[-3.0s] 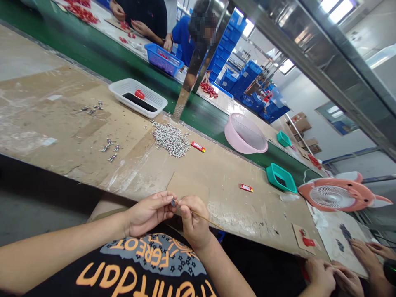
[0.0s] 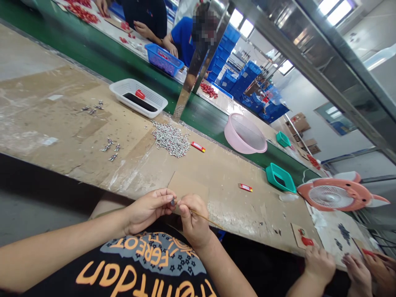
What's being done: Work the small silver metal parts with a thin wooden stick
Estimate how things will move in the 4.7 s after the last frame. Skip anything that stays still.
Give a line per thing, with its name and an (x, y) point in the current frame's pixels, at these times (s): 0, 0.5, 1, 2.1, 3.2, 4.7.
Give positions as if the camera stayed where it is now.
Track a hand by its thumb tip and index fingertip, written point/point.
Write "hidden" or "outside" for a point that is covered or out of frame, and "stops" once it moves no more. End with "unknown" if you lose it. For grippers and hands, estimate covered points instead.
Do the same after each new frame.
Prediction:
thin wooden stick: (200, 216) (201, 216) (199, 217) (176, 165) (174, 185) (173, 189)
small gray and silver metal part: (173, 201) (173, 200) (173, 199) (152, 174) (148, 176) (150, 182)
left hand: (173, 198)/(175, 200) (174, 196)/(174, 197) (174, 196)/(175, 197) (152, 173)/(154, 173) (148, 175)/(150, 174) (151, 181)/(151, 169)
right hand: (183, 208)/(177, 208) (183, 209)/(177, 210) (180, 209)/(175, 209) (173, 154)/(173, 156) (152, 178)/(157, 179) (158, 179)/(159, 184)

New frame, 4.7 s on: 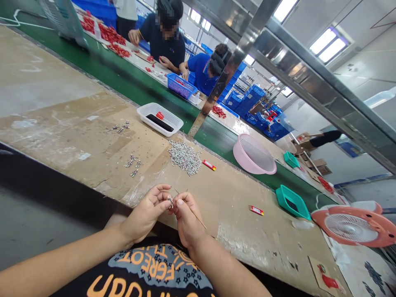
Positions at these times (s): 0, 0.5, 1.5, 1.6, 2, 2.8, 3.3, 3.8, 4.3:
thin wooden stick: (191, 210) (209, 219) (275, 269) (279, 262) (237, 258) (208, 262) (213, 268) (212, 263) (211, 261)
small gray and silver metal part: (171, 202) (143, 185) (146, 182) stops
small gray and silver metal part: hidden hidden hidden hidden (229, 228) (198, 232) stops
left hand: (171, 200)/(170, 188) (149, 189)/(152, 181) unknown
right hand: (179, 200)/(178, 204) (197, 204)/(195, 206) (279, 255)/(275, 252) (279, 249)/(274, 246) (229, 231)/(230, 231) (199, 239)/(199, 239) (201, 242)/(202, 241) (199, 240)/(200, 239) (198, 240)/(199, 239)

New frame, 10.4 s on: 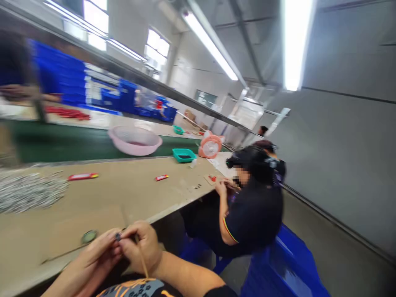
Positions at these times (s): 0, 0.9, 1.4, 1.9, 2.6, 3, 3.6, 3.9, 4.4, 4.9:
thin wooden stick: (142, 256) (123, 253) (116, 251) (115, 251) (125, 220) (115, 218) (110, 220) (111, 218) (108, 219) (108, 220)
small gray and silver metal part: (118, 238) (94, 241) (87, 244) (89, 243) (45, 240) (53, 237) (58, 237) (68, 238) stops
left hand: (118, 238)/(118, 238) (84, 239)/(87, 245) (86, 237)/(89, 243) (88, 237)/(90, 241) (44, 238)/(47, 239) (50, 236)/(55, 236) (59, 232)/(62, 235) (67, 233)/(71, 236) (69, 233)/(75, 236) (69, 234)/(75, 237)
right hand: (121, 244)/(121, 241) (97, 246)/(95, 246) (97, 247)/(95, 246) (97, 246)/(95, 245) (116, 220)/(108, 222) (100, 224)/(100, 231) (97, 226)/(96, 233) (95, 224)/(85, 230) (88, 227)/(78, 235) (87, 228)/(77, 238)

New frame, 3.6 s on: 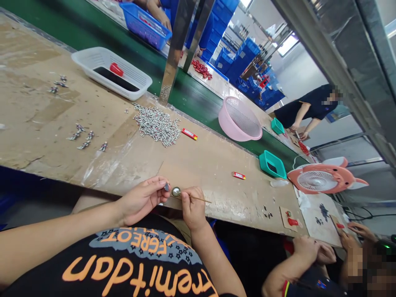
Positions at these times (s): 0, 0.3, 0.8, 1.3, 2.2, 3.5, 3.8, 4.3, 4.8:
thin wooden stick: (195, 197) (206, 213) (204, 212) (203, 213) (201, 213) (200, 213) (198, 212) (177, 165) (169, 158)
small gray and silver metal part: (166, 187) (170, 194) (172, 197) (172, 198) hidden (171, 198) (170, 196) (153, 173) (145, 166)
left hand: (167, 183)/(168, 187) (171, 188)/(172, 194) (172, 191)/(174, 197) (172, 192)/(174, 198) unknown
right hand: (185, 194)/(181, 198) (193, 206)/(185, 205) (187, 204)/(179, 205) (187, 204)/(178, 206) (184, 206)/(176, 209) (182, 206)/(175, 209) (181, 206)/(173, 209) (174, 152)/(170, 150) (168, 146)/(166, 147)

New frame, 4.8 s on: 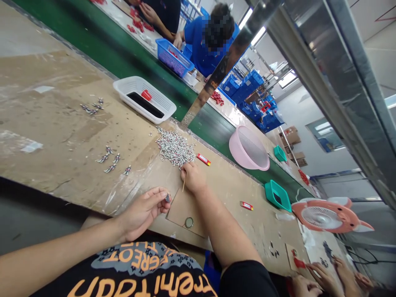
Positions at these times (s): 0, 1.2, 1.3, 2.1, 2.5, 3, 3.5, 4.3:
thin wooden stick: (184, 183) (190, 208) (184, 213) (192, 225) (192, 226) (191, 227) (191, 228) (193, 233)
small gray and silver metal part: (167, 198) (172, 206) (172, 206) (174, 210) (177, 210) (176, 211) (176, 212) (179, 215)
left hand: (167, 194)/(168, 198) (172, 200)/(172, 204) (173, 202)/(173, 206) (173, 207)/(174, 207) (175, 210)/(176, 209) (175, 213)/(176, 210) (176, 213)/(177, 212) (179, 218)/(179, 214)
right hand: (184, 171)/(182, 172) (182, 197)/(179, 196) (182, 199)/(176, 200) (182, 216)/(183, 216) (181, 216)/(182, 216) (180, 216)/(182, 215) (180, 217)/(181, 218) (182, 220)/(182, 224)

